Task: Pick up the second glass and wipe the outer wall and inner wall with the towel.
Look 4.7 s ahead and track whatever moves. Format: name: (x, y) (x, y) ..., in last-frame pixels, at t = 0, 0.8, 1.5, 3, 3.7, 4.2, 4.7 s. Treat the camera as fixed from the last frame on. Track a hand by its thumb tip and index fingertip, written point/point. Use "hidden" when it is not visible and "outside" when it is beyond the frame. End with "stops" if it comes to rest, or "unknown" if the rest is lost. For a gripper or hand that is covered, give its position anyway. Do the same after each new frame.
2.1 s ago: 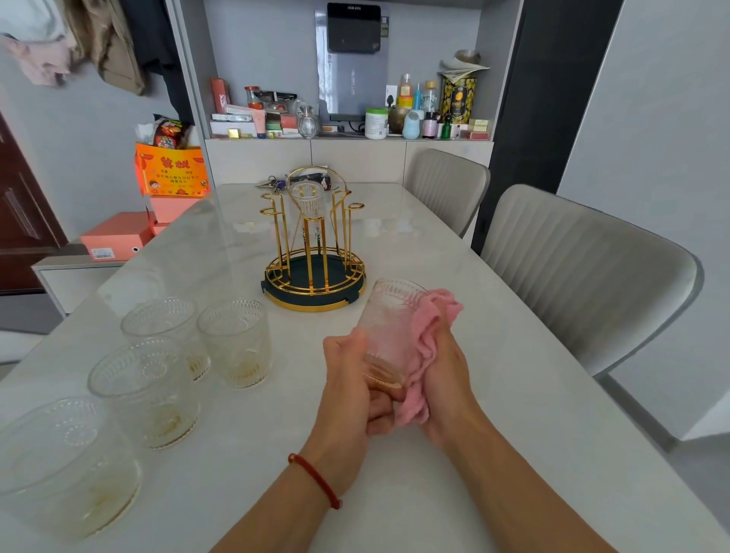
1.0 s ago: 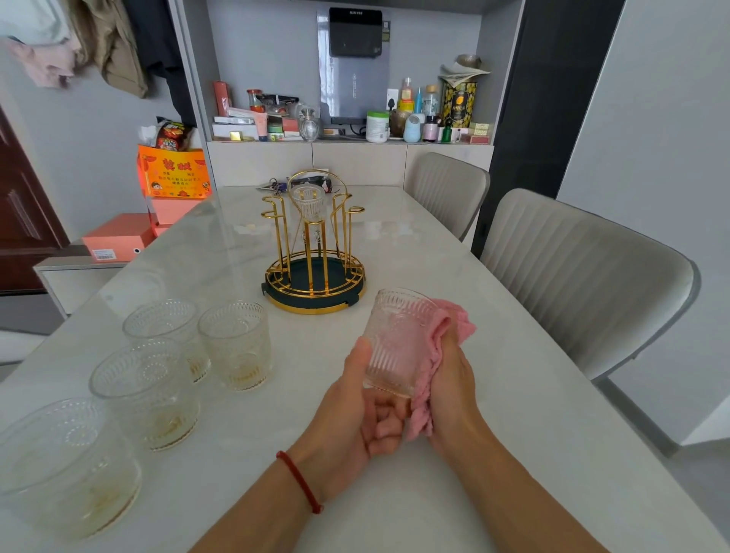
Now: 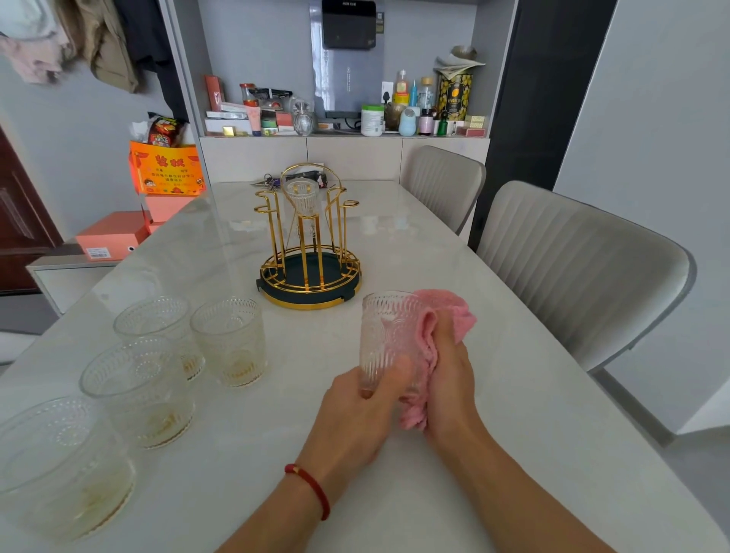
clear embossed drinking glass: (391, 341) (408, 341) (406, 339) (406, 335) (402, 339) (377, 340) (320, 347)
pink towel: (431, 344) (443, 363) (448, 345) (443, 349) (445, 353) (428, 330) (359, 369)
left hand: (410, 351)/(385, 400) (396, 343)/(384, 409) (408, 355)/(385, 399) (392, 337)/(397, 400) (365, 331)/(395, 400) (341, 330)/(363, 347) (286, 323)/(292, 361)
right hand: (442, 309)/(403, 312) (457, 313)/(405, 317) (455, 312)/(413, 312) (456, 312)/(412, 313) (465, 310)/(414, 311) (432, 301)/(412, 328) (345, 443)/(342, 384)

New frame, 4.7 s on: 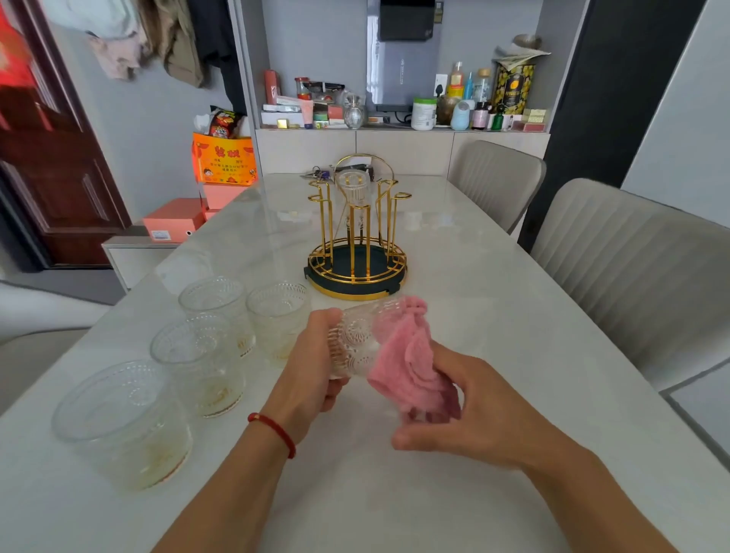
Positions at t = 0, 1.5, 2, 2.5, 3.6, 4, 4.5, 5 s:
clear embossed drinking glass: (367, 337) (387, 374) (392, 382) (388, 370) (379, 372) (385, 374) (390, 378) (391, 365)
pink towel: (408, 363) (403, 393) (399, 405) (408, 393) (397, 394) (395, 405) (395, 401) (411, 386)
left hand: (335, 311)/(340, 349) (344, 317)/(379, 331) (363, 332)/(392, 350) (358, 315)/(396, 335) (333, 315)/(376, 309) (352, 319)/(388, 336) (358, 321)/(394, 344) (357, 320)/(395, 317)
right hand: (391, 436)/(390, 376) (437, 349)/(414, 434) (425, 361)/(405, 455) (436, 347)/(394, 440) (443, 335)/(392, 392) (431, 351)/(388, 443) (425, 353)/(389, 457) (447, 331)/(396, 438)

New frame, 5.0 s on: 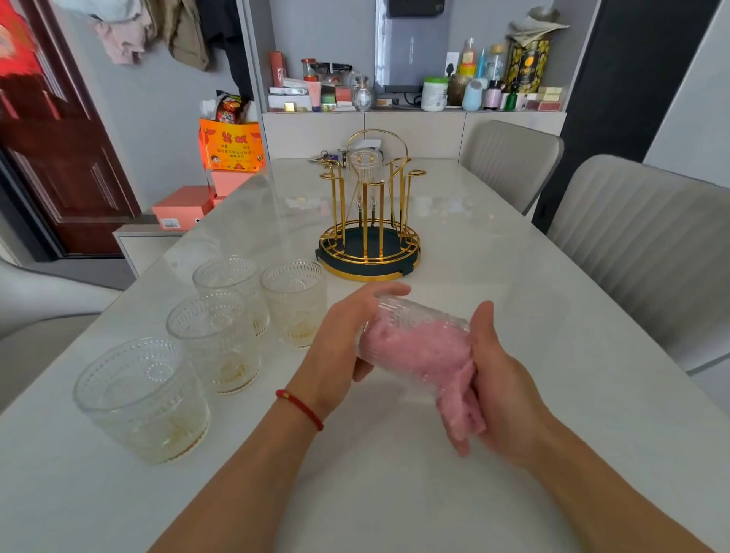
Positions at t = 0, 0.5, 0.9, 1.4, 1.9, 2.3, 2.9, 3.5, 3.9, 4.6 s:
clear embossed drinking glass: (411, 340) (409, 348) (401, 346) (407, 354) (408, 351) (406, 354) (407, 353) (401, 351) (396, 338) (393, 332)
pink towel: (432, 360) (435, 369) (419, 376) (412, 379) (431, 373) (431, 376) (432, 376) (424, 375) (456, 354) (487, 303)
left hand: (375, 294)/(414, 293) (371, 295)/(403, 279) (356, 277)/(396, 297) (378, 294)/(403, 319) (383, 309)/(408, 319) (363, 308)/(395, 297) (361, 300)/(396, 292) (358, 295)/(387, 299) (349, 293)/(377, 306) (366, 309)/(398, 329)
right hand: (470, 304)/(417, 413) (477, 296)/(385, 360) (463, 320)/(403, 409) (439, 334)/(412, 433) (468, 303)/(409, 418) (463, 307)/(384, 352) (468, 302)/(385, 346) (461, 306)/(395, 367) (505, 285)/(470, 340) (504, 280)/(464, 272)

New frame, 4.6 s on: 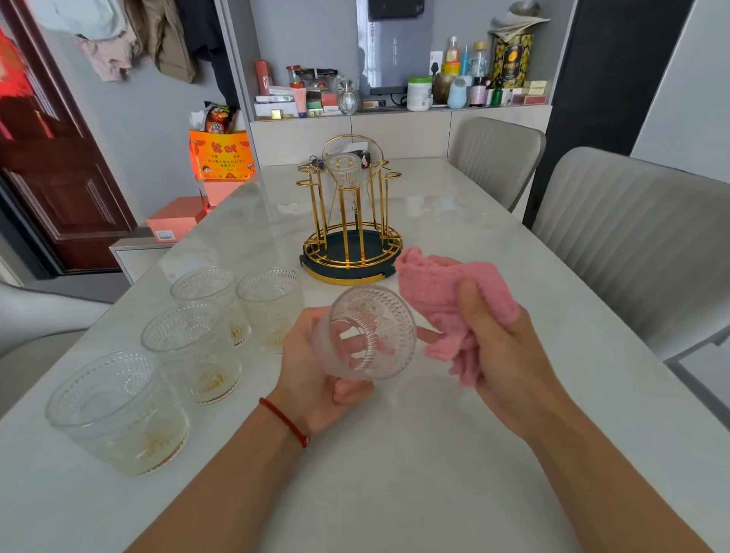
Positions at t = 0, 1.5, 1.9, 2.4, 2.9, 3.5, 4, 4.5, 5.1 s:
clear embossed drinking glass: (365, 334) (397, 338) (391, 344) (392, 341) (393, 335) (390, 336) (387, 357) (385, 358) (390, 346)
pink towel: (452, 302) (442, 337) (446, 328) (447, 326) (447, 324) (444, 328) (440, 330) (440, 329) (445, 324)
left hand: (338, 313)/(370, 331) (362, 305)/(378, 334) (354, 295)/(381, 343) (353, 297)/(377, 354) (350, 294)/(374, 348) (349, 301)/(349, 341) (364, 324)/(358, 359) (369, 329)/(355, 365) (366, 300)/(374, 358)
right hand: (466, 279)/(430, 272) (430, 315)/(435, 342) (430, 315)/(450, 344) (429, 315)/(445, 336) (433, 316)/(445, 328) (424, 326)/(431, 325) (417, 334)/(421, 313) (422, 331)/(428, 313) (429, 316)/(444, 328)

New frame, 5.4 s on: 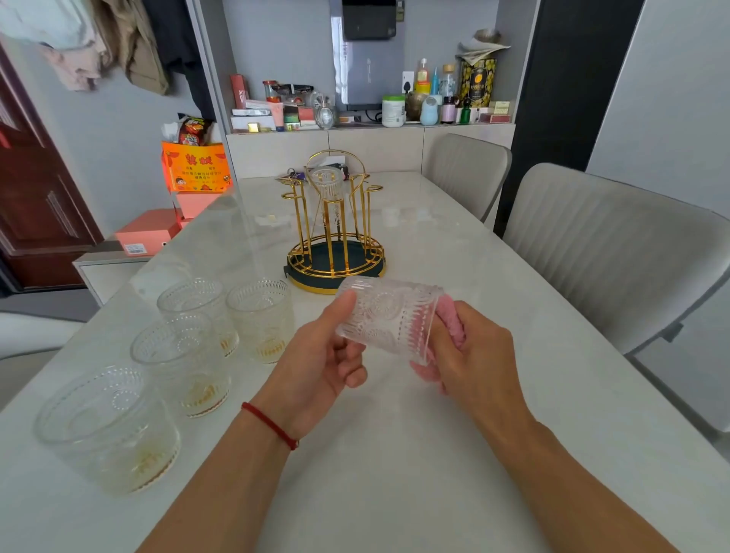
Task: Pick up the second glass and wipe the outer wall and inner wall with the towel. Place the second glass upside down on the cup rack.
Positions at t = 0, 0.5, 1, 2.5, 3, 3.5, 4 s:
clear embossed drinking glass: (389, 318) (366, 315) (358, 325) (383, 143) (378, 123) (357, 175) (358, 195)
pink towel: (445, 328) (441, 317) (402, 316) (452, 292) (443, 297) (443, 297) (436, 296)
left hand: (357, 293)/(370, 322) (346, 283)/(359, 299) (418, 344)/(380, 294) (383, 107)/(355, 130) (390, 99)/(358, 109) (385, 169)/(354, 157) (343, 159)/(332, 153)
right hand: (429, 311)/(431, 334) (431, 315)/(427, 291) (403, 331)/(382, 291) (486, 245)/(457, 253) (467, 267)/(439, 264) (460, 267)/(433, 264) (438, 269)/(423, 276)

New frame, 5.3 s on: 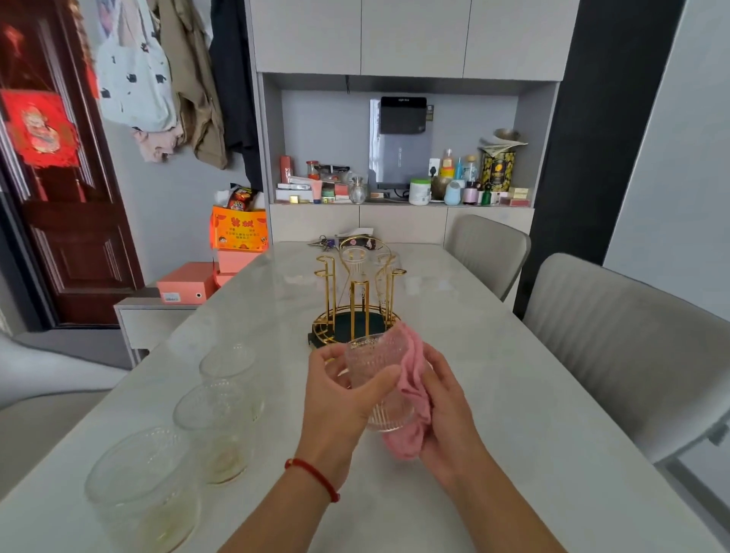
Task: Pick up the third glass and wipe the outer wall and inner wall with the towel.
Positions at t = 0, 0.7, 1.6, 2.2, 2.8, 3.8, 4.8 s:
pink towel: (411, 391) (423, 432) (446, 431) (457, 442) (464, 439) stops
clear embossed drinking glass: (376, 382) (404, 390) (420, 397) (426, 408) (429, 409) (434, 405) (434, 405)
left hand: (405, 371)/(356, 343) (415, 410)/(385, 369) (408, 399)/(405, 409) (413, 404)/(407, 456) (419, 414)/(414, 466) (425, 404)/(410, 460) (408, 401)/(401, 466)
right hand: (413, 359)/(399, 345) (444, 362)/(392, 376) (476, 369)/(424, 381) (469, 370)/(418, 386) (484, 362)/(424, 370) (488, 376)/(442, 374) (480, 372)/(429, 373)

